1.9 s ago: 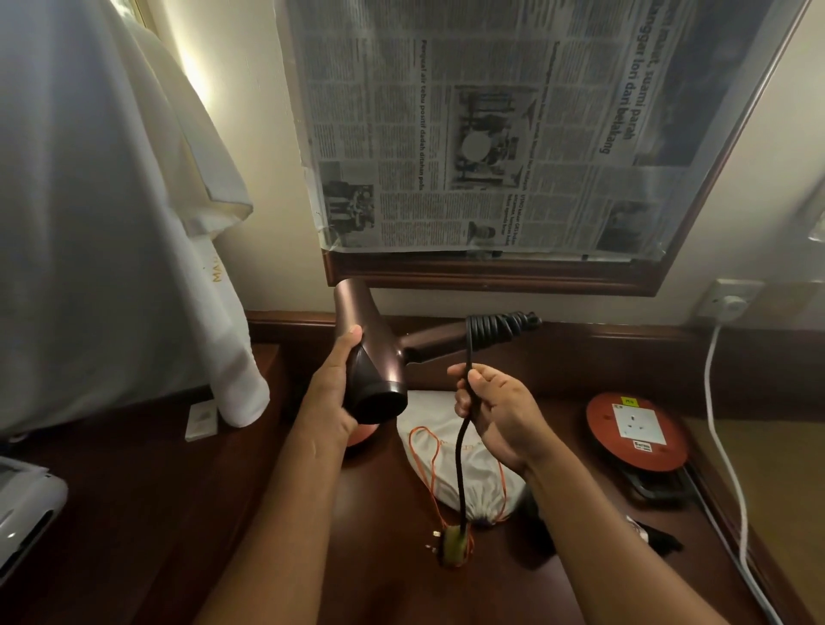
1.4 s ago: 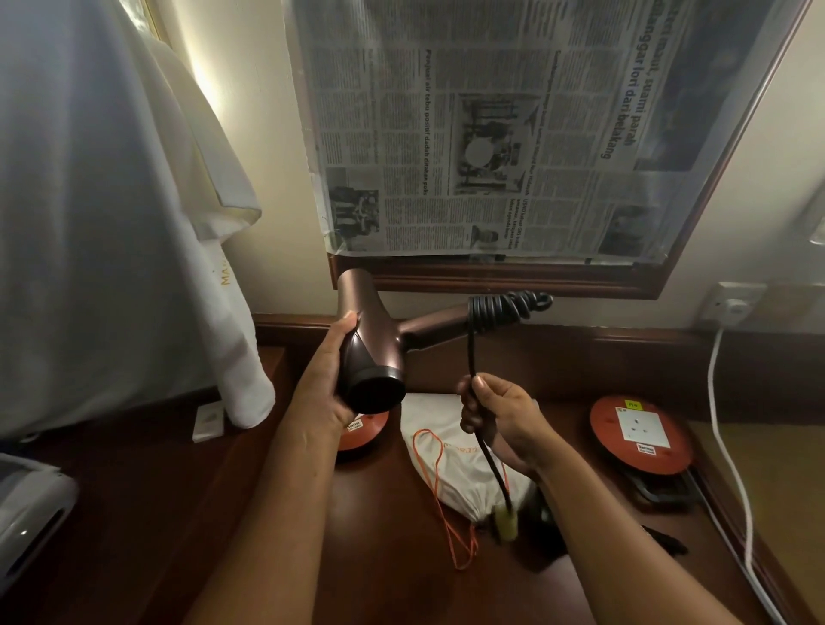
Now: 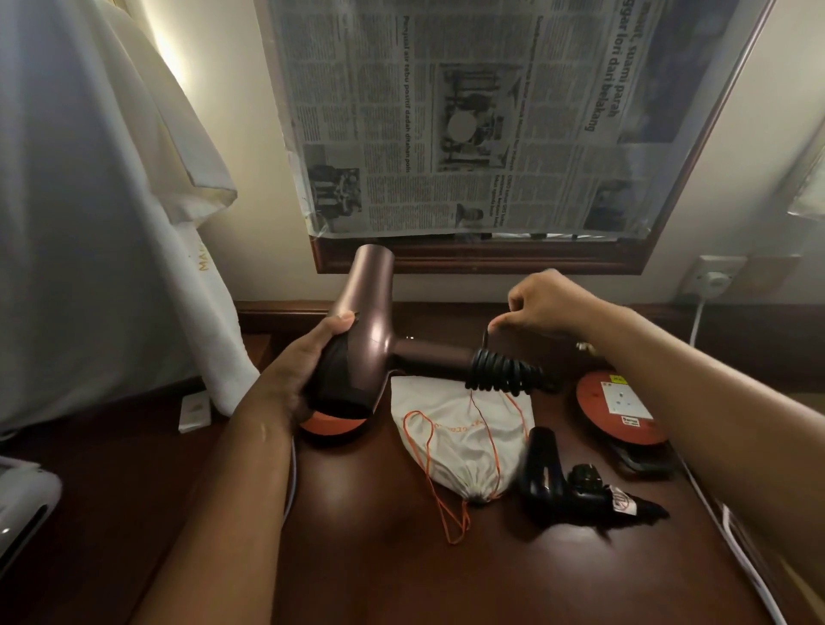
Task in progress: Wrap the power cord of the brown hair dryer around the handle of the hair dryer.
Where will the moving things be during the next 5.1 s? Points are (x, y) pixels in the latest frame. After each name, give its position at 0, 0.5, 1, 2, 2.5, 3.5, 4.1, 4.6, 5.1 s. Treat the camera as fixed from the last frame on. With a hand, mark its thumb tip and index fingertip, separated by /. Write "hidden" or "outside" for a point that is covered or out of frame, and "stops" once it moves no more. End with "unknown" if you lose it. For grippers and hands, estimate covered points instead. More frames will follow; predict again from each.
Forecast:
brown hair dryer with cord: (374, 349) (384, 356) (381, 345) (365, 337) (368, 342) (384, 330) (372, 334) (376, 333) (376, 339)
left hand: (354, 321)/(362, 337) (378, 324)/(361, 328) (368, 320)/(340, 327) (345, 315)/(355, 332) (352, 314)/(361, 330) (378, 304)/(370, 299) (358, 310)/(356, 314) (363, 312)/(346, 310) (363, 323)/(347, 327)
right hand: (485, 328)/(522, 326) (473, 311)/(485, 304) (465, 326)/(466, 339) (444, 366)/(432, 375) (460, 375)/(477, 384) (484, 323)/(480, 322) (480, 293)/(481, 279) (455, 311)/(468, 307) (446, 335)/(456, 308)

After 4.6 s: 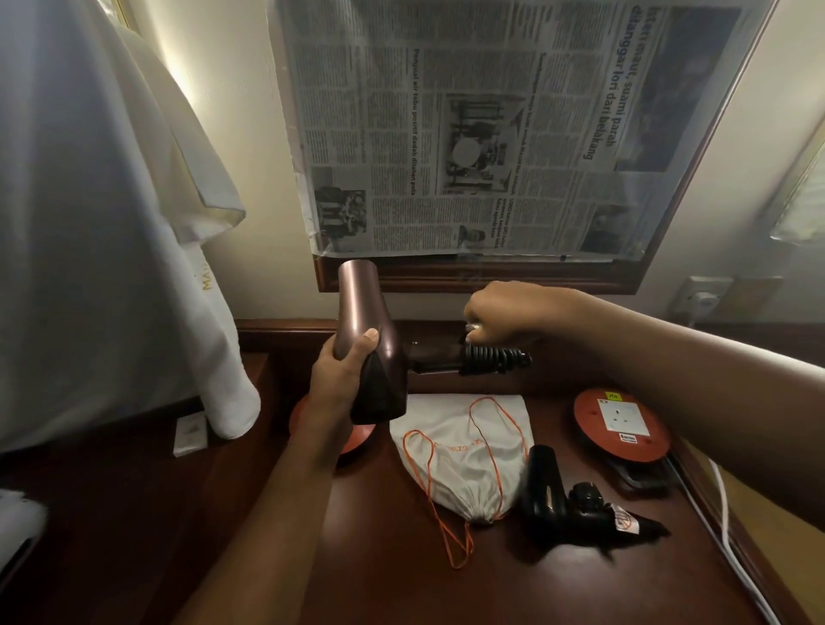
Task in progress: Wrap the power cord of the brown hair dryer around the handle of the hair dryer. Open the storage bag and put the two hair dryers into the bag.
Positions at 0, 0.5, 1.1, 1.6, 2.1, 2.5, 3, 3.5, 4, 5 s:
brown hair dryer with cord: (387, 354) (386, 360) (364, 423) (351, 493) (341, 524) (341, 521) (340, 513) (343, 500) (360, 492) (360, 492)
white drawstring storage bag: (462, 452) (462, 452) (462, 452) (462, 452) (462, 452) (462, 452) (462, 452) (462, 452) (427, 410) (509, 413)
left hand: (373, 333)/(354, 331) (372, 344)/(353, 347) (347, 399)/(338, 410) (341, 477)/(339, 487) (334, 518)/(330, 532) (331, 519)/(321, 528) (330, 512)/(300, 506) (354, 508)/(326, 485) (432, 495)/(431, 476) (468, 504)/(459, 492)
right hand: (464, 332)/(476, 327) (456, 356)/(464, 329) (437, 438)/(437, 423) (418, 512)/(421, 501) (411, 555)/(420, 553) (403, 557)/(412, 558) (400, 554)/(404, 559) (411, 548)/(415, 550) (463, 513)/(462, 513) (484, 505)/(485, 498)

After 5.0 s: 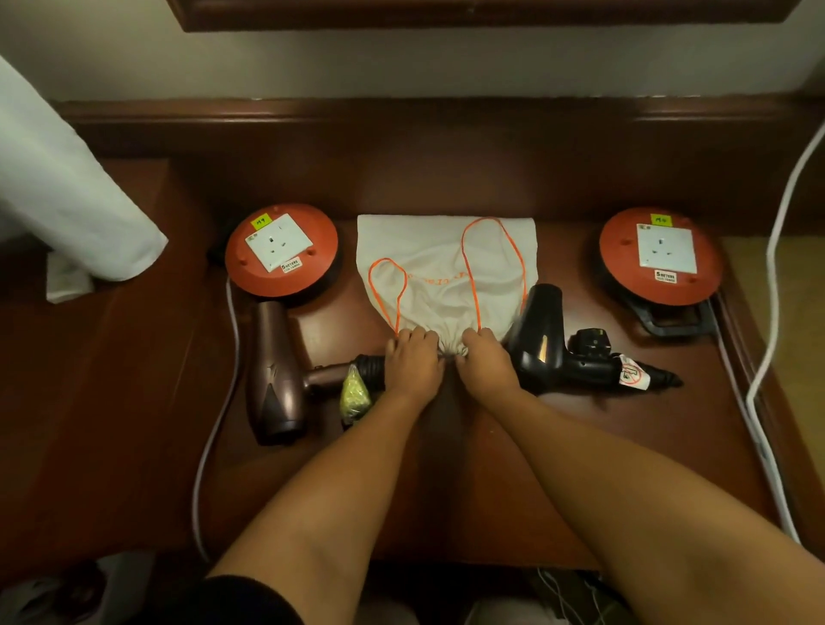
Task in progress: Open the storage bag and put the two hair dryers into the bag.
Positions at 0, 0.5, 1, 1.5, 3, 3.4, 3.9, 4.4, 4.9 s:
white drawstring storage bag: (447, 276) (444, 257) (441, 225) (454, 160) (456, 179) (465, 165) (486, 178) (460, 184) (455, 206)
left hand: (443, 351)/(435, 337) (434, 304)/(429, 304) (431, 193)/(424, 189) (441, 5)/(428, 51) outside outside/(380, 16) (403, 2)/(380, 48) (320, 56)/(331, 94) (315, 70)/(321, 109)
right hand: (463, 353)/(465, 345) (449, 304)/(456, 285) (455, 184)/(462, 174) (455, 10)/outside outside outside outside/(557, 5) (587, 32)/(580, 46) (576, 64)/(568, 70)

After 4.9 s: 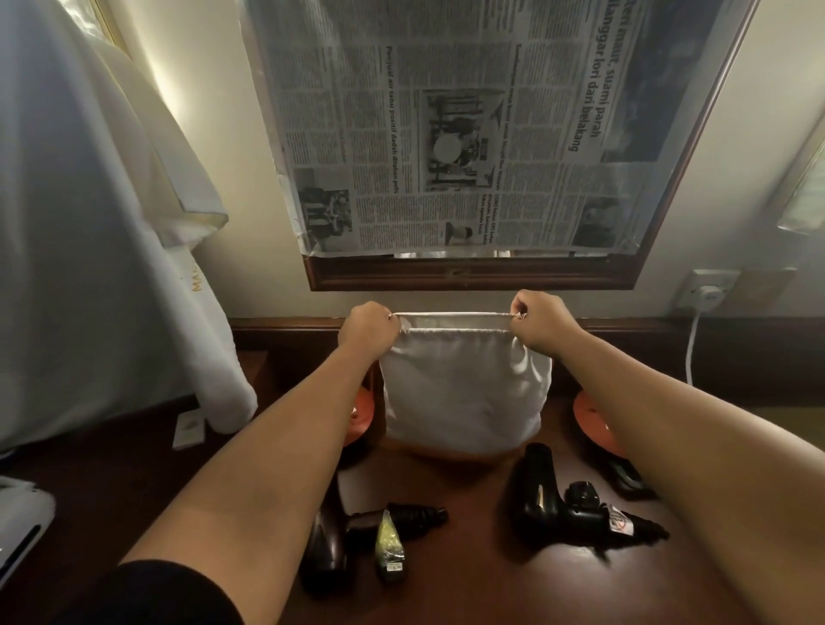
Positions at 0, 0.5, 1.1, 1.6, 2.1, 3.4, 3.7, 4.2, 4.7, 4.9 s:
white drawstring storage bag: (464, 385) (448, 379) (454, 398) (466, 398) (458, 356) (447, 445) (451, 447) (456, 447) (458, 445) (460, 437)
black hair dryer: (557, 514) (557, 514) (557, 514) (557, 514) (557, 514) (557, 514) (557, 514) (562, 503) (585, 515) (583, 526)
left hand: (390, 319)/(391, 336) (359, 331)/(365, 334) (355, 357)/(356, 362) (362, 375)/(373, 370) (362, 351)/(375, 332) (454, 503)/(448, 474) (494, 514)/(488, 497) (483, 505)/(477, 510) (482, 470)/(481, 475) (488, 455)/(484, 460)
right hand: (519, 319)/(516, 321) (543, 328)/(536, 336) (541, 355)/(541, 359) (562, 354)/(545, 343) (552, 327)/(537, 328) (562, 511)/(572, 485) (602, 549)/(610, 489) (604, 542)/(602, 512) (624, 578)/(622, 538) (631, 595)/(623, 547)

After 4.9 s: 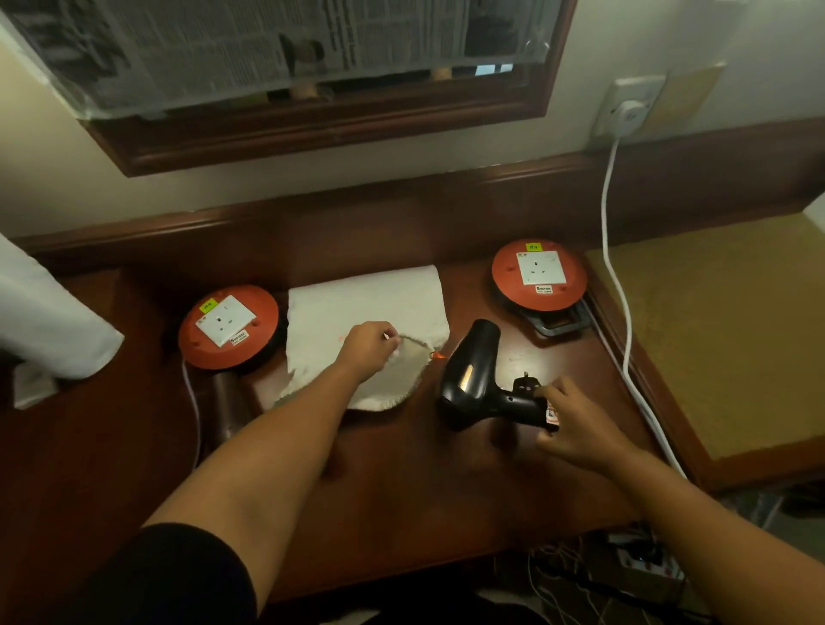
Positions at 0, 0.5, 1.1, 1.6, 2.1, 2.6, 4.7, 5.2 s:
white drawstring storage bag: (366, 325) (370, 328) (364, 344) (355, 333) (347, 336) (345, 334) (389, 327) (389, 330)
black hair dryer: (486, 392) (362, 448) (334, 457) (327, 409) (339, 369) (352, 349) hidden hidden
left hand: (398, 337)/(396, 343) (377, 331)/(381, 333) (313, 379)/(322, 381) (306, 352)/(313, 346) (308, 354)/(315, 343) (309, 355)/(317, 348) (304, 379)/(313, 356) (266, 401)/(271, 386)
right hand: (536, 436)/(531, 395) (432, 461)/(416, 421) (401, 474)/(389, 430) (384, 435)/(380, 401) (345, 392)/(367, 375) (348, 354)/(365, 340) (417, 369)/(429, 366) (293, 470)/(306, 430)

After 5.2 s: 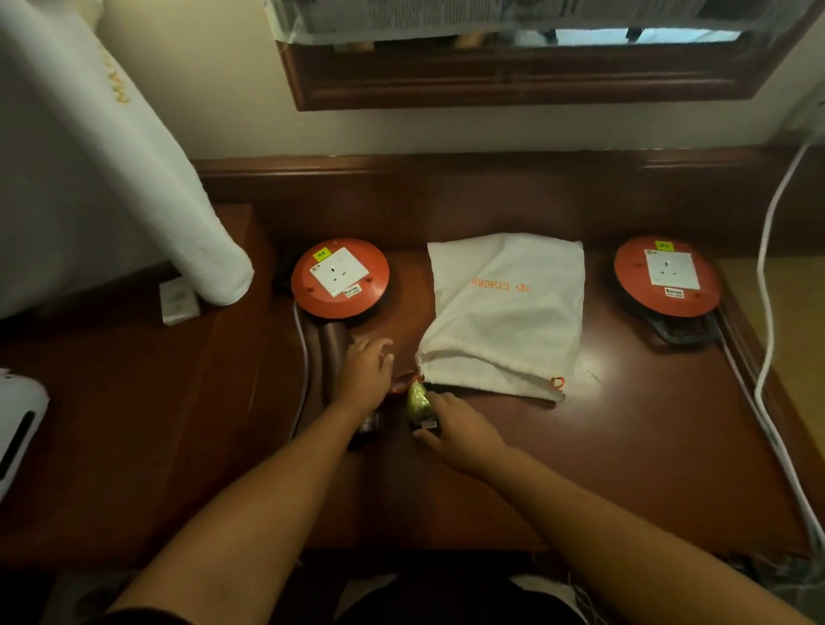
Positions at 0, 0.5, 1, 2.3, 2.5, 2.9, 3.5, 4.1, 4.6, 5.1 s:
brown hair dryer with cord: (338, 362) (345, 388) (327, 402) (482, 372) (474, 393) (470, 422) (473, 359) (482, 331) (455, 318) (462, 353)
white drawstring storage bag: (505, 313) (505, 313) (505, 313) (505, 313) (508, 307) (509, 308) (510, 297) (489, 296) (461, 294) (445, 300)
left hand: (387, 358)/(389, 345) (360, 376)/(323, 381) (337, 404)/(301, 391) (421, 361)/(419, 336) (432, 349)/(433, 355) (446, 315)/(453, 322) (437, 342)/(440, 323) (430, 346)/(443, 333) (433, 342)/(425, 310) (427, 333)/(431, 340)
right hand: (415, 430)/(424, 394) (403, 426)/(418, 374) (391, 430)/(390, 380) (513, 417)/(509, 403) (513, 434)/(506, 414) (515, 450)/(504, 431) (494, 370)/(493, 360) (470, 334)/(475, 327) (452, 329)/(453, 313) (454, 341)/(454, 336)

